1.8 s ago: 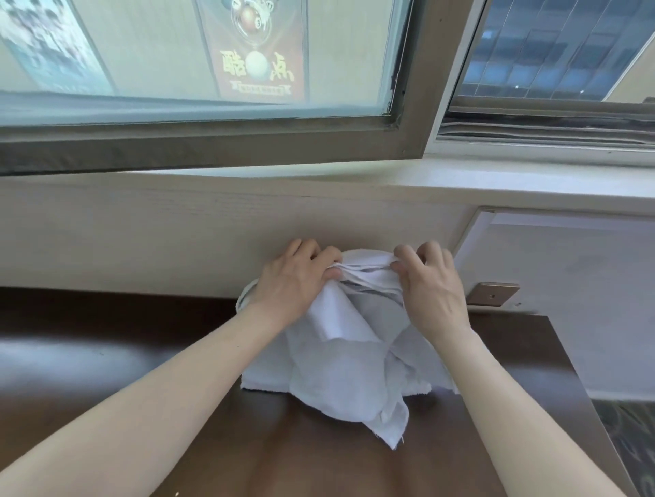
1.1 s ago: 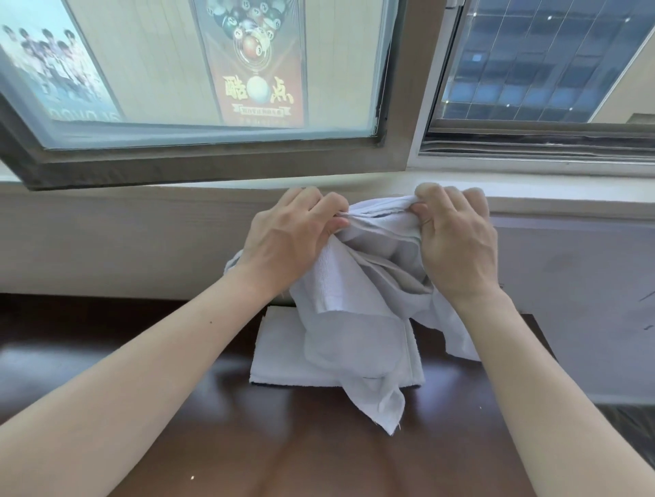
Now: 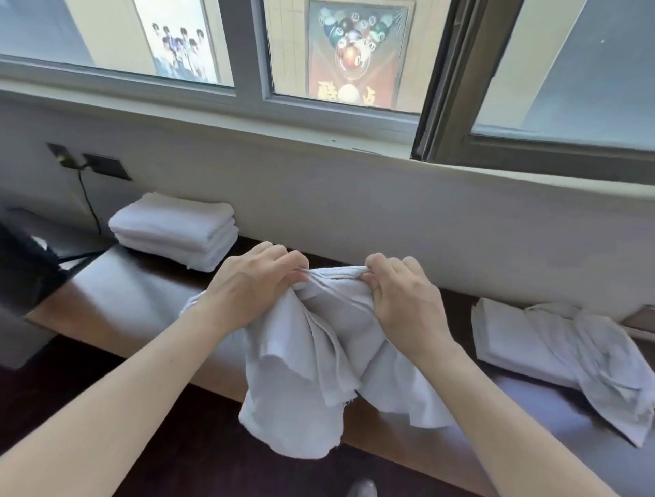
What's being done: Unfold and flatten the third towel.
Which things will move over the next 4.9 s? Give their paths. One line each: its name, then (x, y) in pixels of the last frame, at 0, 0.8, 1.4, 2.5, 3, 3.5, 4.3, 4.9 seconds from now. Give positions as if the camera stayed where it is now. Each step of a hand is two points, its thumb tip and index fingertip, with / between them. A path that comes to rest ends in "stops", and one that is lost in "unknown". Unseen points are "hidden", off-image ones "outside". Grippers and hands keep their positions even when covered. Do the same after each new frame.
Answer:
white towel: (327, 343) (320, 330) (304, 321) (271, 321) (288, 330) (293, 335) (341, 303) (332, 307)
left hand: (305, 270)/(299, 268) (287, 354)/(308, 322) (224, 313)/(241, 307) (237, 291)/(250, 279) (256, 318)/(254, 293) (272, 297)/(267, 292) (306, 276)/(305, 262) (273, 299)/(258, 305)
right hand: (369, 271)/(376, 275) (311, 323)/(321, 308) (305, 336)/(321, 318) (295, 305)/(306, 298) (355, 325)/(376, 307) (365, 307)/(369, 305) (402, 310)/(422, 293) (428, 338)/(426, 326)

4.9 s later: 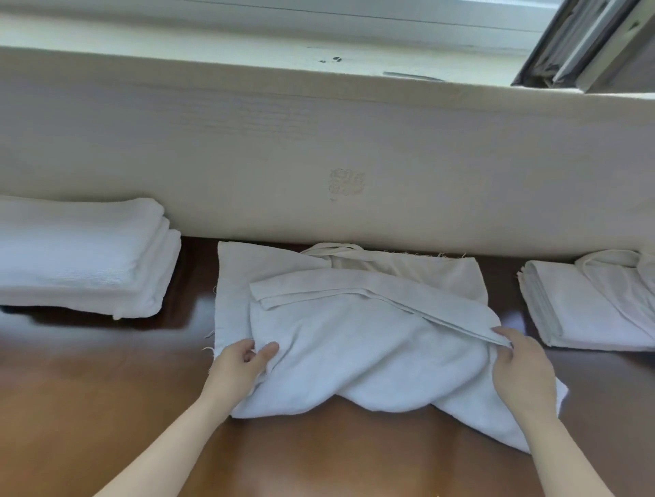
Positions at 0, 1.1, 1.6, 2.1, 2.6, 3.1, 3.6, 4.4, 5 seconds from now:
white towel: (363, 333) (321, 398) (321, 375) (342, 346) (339, 334) (329, 338) (343, 339) (340, 347) (342, 352)
left hand: (274, 342)/(253, 358) (117, 457)/(98, 494) (258, 309)/(242, 279) (294, 290)/(278, 257) (270, 266)/(250, 243) (392, 305)/(382, 273) (364, 279)/(354, 253) (265, 288)/(252, 260) (252, 278)/(240, 248)
right hand: (507, 351)/(495, 332) (458, 386)/(450, 394) (404, 299)/(408, 272) (430, 299)/(450, 276) (406, 273)/(423, 252) (452, 286)/(465, 266) (455, 270)/(471, 252) (382, 295)/(403, 268) (255, 333)/(266, 295)

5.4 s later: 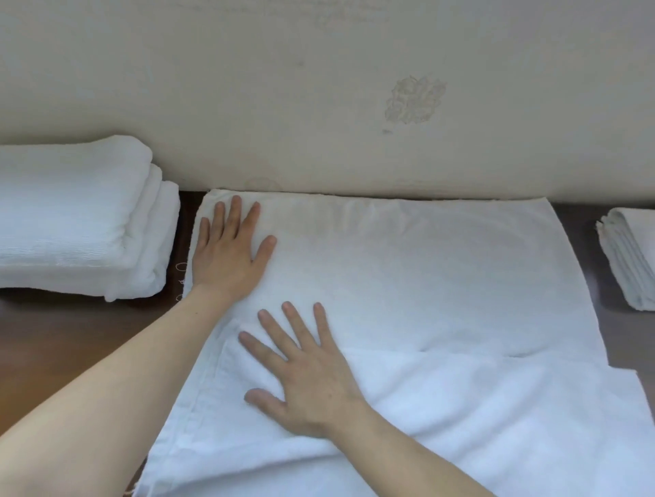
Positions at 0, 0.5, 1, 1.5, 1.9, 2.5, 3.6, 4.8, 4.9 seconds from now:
white towel: (394, 343) (399, 359) (398, 375) outside outside outside (399, 294) (381, 292) (379, 292)
left hand: (268, 236)/(250, 203) (300, 365)/(294, 336) (295, 391)/(258, 375) outside outside outside (268, 188)/(218, 197) (346, 256)/(330, 221) (328, 254)/(311, 219)
right hand: (251, 389)/(246, 330) (455, 350)/(453, 305) (527, 384)/(541, 381) outside outside outside (510, 159)/(519, 192) (413, 248)/(421, 217) (441, 245)/(450, 215)

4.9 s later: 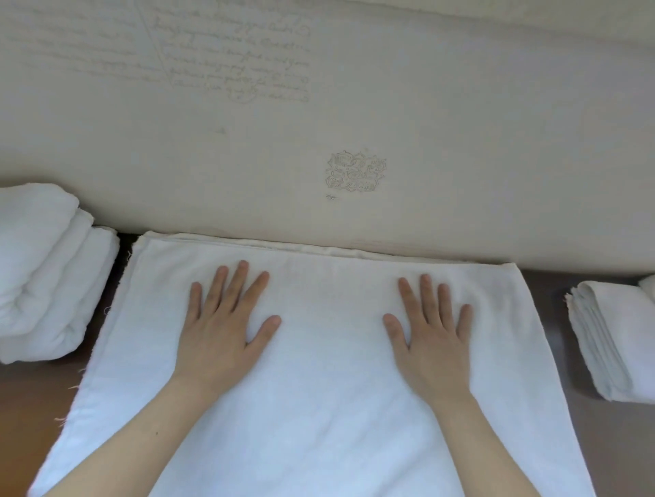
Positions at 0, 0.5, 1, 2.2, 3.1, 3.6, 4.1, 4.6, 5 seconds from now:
white towel: (322, 364) (310, 357) (336, 362) (348, 379) (338, 399) (323, 403) (339, 382) (338, 375) (347, 394)
left hand: (270, 316)/(258, 274) (442, 344)/(431, 293) (460, 354)/(444, 306) (471, 380)/(450, 336) (203, 434)/(191, 370) (196, 391)/(191, 332) (223, 307)/(216, 259) (225, 315)/(215, 267) (199, 392)/(194, 335)
right hand: (394, 315)/(408, 280) (468, 306)/(479, 272) (520, 292)/(528, 279) (516, 388)/(534, 353) (431, 456)/(460, 406) (224, 448)/(250, 386) (220, 441)/(253, 385) (217, 444)/(253, 385) (217, 448)/(249, 384)

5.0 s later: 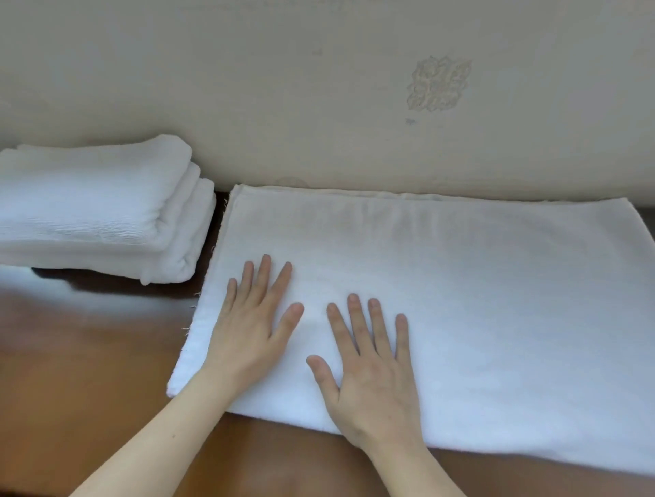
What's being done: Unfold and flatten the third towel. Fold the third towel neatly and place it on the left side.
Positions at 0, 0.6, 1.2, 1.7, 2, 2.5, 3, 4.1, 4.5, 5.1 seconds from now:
white towel: (435, 313) (431, 315) (402, 307) (416, 302) (415, 303) (419, 299) (411, 289) (351, 290) (290, 293) (286, 294)
left hand: (296, 307)/(286, 263) (240, 341)/(227, 295) (319, 314)/(299, 275) (457, 264)/(429, 230) (575, 290)/(542, 248) (587, 289)/(552, 246) outside/(586, 226) (431, 175)/(380, 218) (269, 192)/(217, 219) (238, 199)/(234, 194)
right hand: (315, 355)/(337, 308) (318, 355)/(337, 305) (459, 298)/(475, 258) outside outside outside (586, 269)/(600, 280) (440, 367)/(476, 375) (158, 337)/(256, 356) (139, 315)/(196, 344)

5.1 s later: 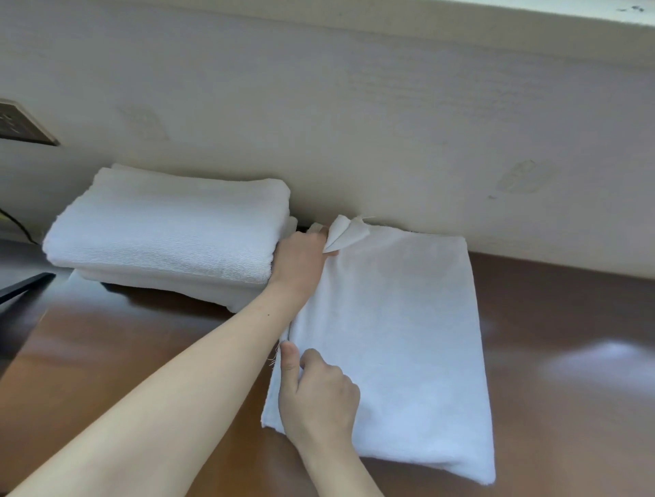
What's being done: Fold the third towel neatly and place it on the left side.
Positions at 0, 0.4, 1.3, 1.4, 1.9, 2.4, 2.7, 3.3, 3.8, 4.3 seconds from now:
white towel: (384, 338) (384, 340) (380, 336) (379, 337) (390, 370) (392, 385) (393, 384) (403, 401) (407, 415) (417, 431)
left hand: (325, 241)/(319, 235) (334, 251)/(310, 209) (380, 280)/(367, 243) (375, 283)/(363, 246) (393, 309)/(379, 270) (373, 394)/(363, 344) (350, 425)/(336, 366) outside/(350, 441) outside/(365, 487) outside
right hand: (290, 357)/(302, 378) (308, 354)/(307, 378) (392, 336)/(405, 300) (395, 329)/(411, 294) (415, 317)/(425, 285) (429, 370)/(440, 331) (419, 430)/(436, 382) outside/(450, 436) outside/(444, 484) outside/(443, 496)

